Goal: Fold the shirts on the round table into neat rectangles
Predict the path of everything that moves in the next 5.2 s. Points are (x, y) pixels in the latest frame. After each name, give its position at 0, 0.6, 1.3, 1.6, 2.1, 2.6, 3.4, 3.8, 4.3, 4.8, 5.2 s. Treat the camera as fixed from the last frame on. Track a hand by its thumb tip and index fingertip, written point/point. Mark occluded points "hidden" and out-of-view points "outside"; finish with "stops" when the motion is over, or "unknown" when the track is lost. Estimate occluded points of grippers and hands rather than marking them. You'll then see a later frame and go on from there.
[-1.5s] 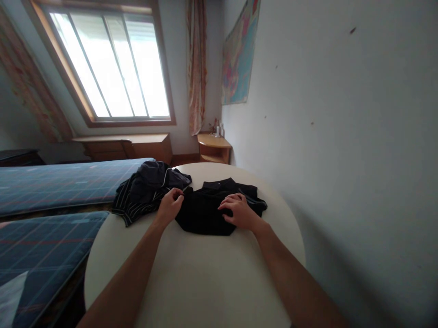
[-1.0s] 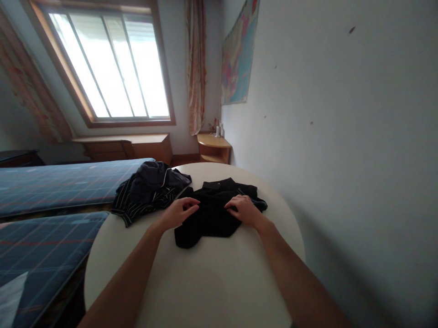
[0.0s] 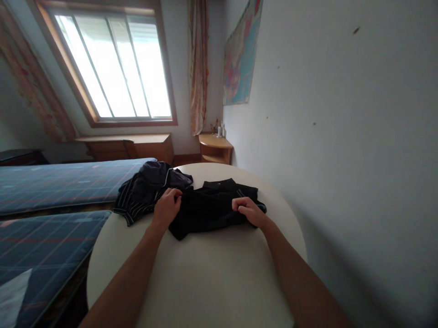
black polo shirt with grey sleeve stripes: (214, 208) (214, 211) (215, 204) (215, 204) (215, 206) (215, 216) (213, 206) (215, 208) (214, 206) (214, 218) (215, 222)
left hand: (181, 197)/(183, 196) (196, 231)/(199, 221) (198, 237)/(201, 208) (200, 228)/(200, 213) (184, 207)/(189, 205) (178, 199)/(181, 200) (217, 225)/(222, 223) (214, 212)/(215, 210) (222, 232)/(228, 225) (241, 274)/(245, 274) (252, 282)/(250, 281)
right hand: (237, 211)/(237, 214) (227, 230)/(225, 224) (238, 196)/(236, 194) (241, 194)/(238, 193) (237, 204)/(230, 200) (230, 212)/(226, 211) (234, 206)/(229, 207) (227, 215)/(220, 209) (233, 212)/(231, 217) (238, 201)/(237, 214) (227, 212)/(225, 209)

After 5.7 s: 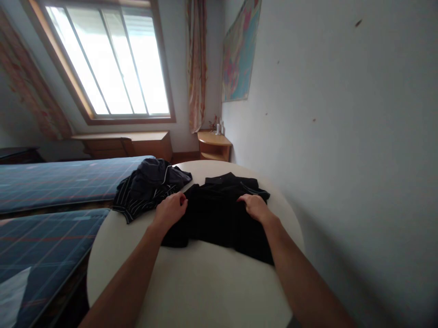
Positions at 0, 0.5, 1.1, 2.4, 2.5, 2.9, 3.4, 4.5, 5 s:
black polo shirt with grey sleeve stripes: (217, 214) (219, 212) (216, 229) (220, 219) (220, 215) (219, 210) (221, 220) (219, 219) (218, 213)
left hand: (186, 202)/(185, 203) (183, 220)/(187, 212) (193, 209)/(193, 201) (199, 206)/(202, 188) (204, 207)/(207, 191) (205, 204)/(203, 194) (206, 210)/(202, 198) (198, 202)/(199, 194) (199, 206)/(203, 197)
right hand: (248, 205)/(236, 202) (243, 205)/(237, 200) (232, 241)/(228, 228) unknown

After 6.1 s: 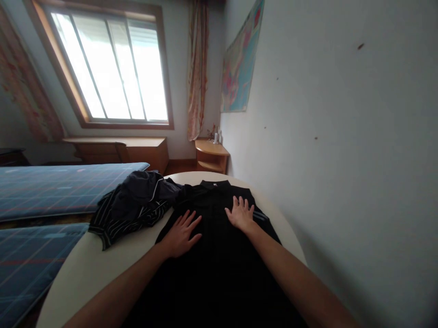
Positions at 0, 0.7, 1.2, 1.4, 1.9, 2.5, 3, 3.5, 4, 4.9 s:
black polo shirt with grey sleeve stripes: (216, 246) (218, 246) (218, 247) (218, 249) (218, 250) (219, 244) (218, 244) (222, 238) (222, 237) (219, 249)
left hand: (200, 234)/(201, 218) (211, 228)/(213, 216) (211, 230)/(213, 218) (211, 230)/(213, 218) (213, 234)/(214, 218) (215, 234)/(215, 217) (215, 221)/(214, 210) (214, 189)/(210, 184) (208, 192)/(209, 188) (191, 220)/(191, 209)
right hand: (227, 208)/(235, 198) (258, 195)/(257, 196) (231, 210)/(235, 205) (232, 211)/(236, 208) (234, 199)/(235, 194) (233, 188)/(240, 188) (228, 199)/(234, 194) unknown

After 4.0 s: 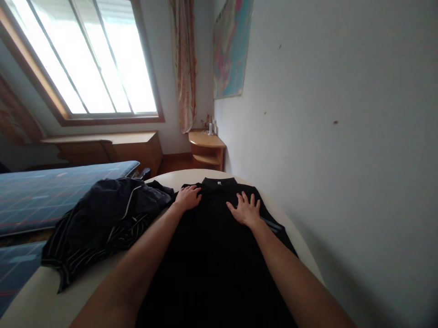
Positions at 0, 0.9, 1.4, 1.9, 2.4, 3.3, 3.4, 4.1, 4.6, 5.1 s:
black polo shirt with grey sleeve stripes: (219, 249) (214, 270) (210, 266) (210, 268) (210, 265) (211, 259) (211, 258) stops
left hand: (201, 196)/(201, 189) (179, 236)/(178, 221) (180, 236)/(181, 223) (175, 232)/(175, 217) (165, 227)/(173, 223) (167, 228)/(172, 225) (165, 230)/(172, 223) (156, 227)/(165, 222) (153, 228)/(163, 222) (166, 224)/(168, 223)
right hand: (228, 202)/(238, 194) (227, 208)/(232, 200) (175, 215)/(173, 207) unknown

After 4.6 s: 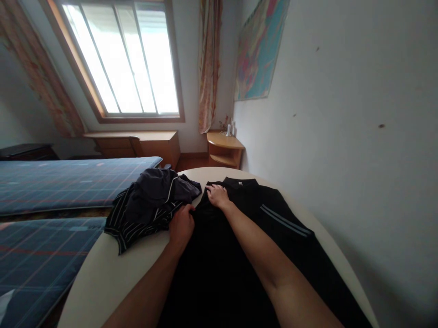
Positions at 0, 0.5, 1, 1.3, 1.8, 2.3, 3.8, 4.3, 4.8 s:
black polo shirt with grey sleeve stripes: (237, 249) (237, 246) (241, 253) (243, 257) (236, 249) stops
left hand: (188, 215)/(195, 211) (199, 212)/(199, 212) (215, 228)/(213, 211) (216, 228)/(213, 211) (217, 217)/(210, 202) (215, 216)/(214, 204) (219, 221)/(222, 209) (220, 221)/(222, 209) (225, 223)/(224, 209)
right hand: (208, 191)/(206, 186) (207, 190)/(207, 183) (222, 208)/(229, 195) (242, 214)/(253, 204) (239, 202)/(247, 194) (259, 198)/(260, 194) (250, 209)/(250, 204) (248, 203)/(248, 203) (244, 222)/(248, 212)

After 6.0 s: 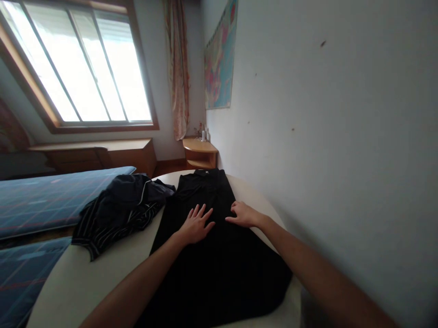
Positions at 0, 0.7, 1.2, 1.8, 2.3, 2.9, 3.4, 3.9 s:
left hand: (213, 224)/(211, 210) (210, 253)/(220, 233) outside/(253, 288) (267, 321)/(263, 313) (258, 316)/(258, 312) outside/(264, 301) (236, 299)/(249, 274) (238, 303)/(249, 275)
right hand: (226, 220)/(231, 218) (218, 234)/(215, 233) (228, 214)/(224, 213) (229, 213)/(225, 212) (231, 214)/(228, 211) (231, 212)/(230, 211) (222, 199)/(220, 199) (218, 194)/(215, 194)

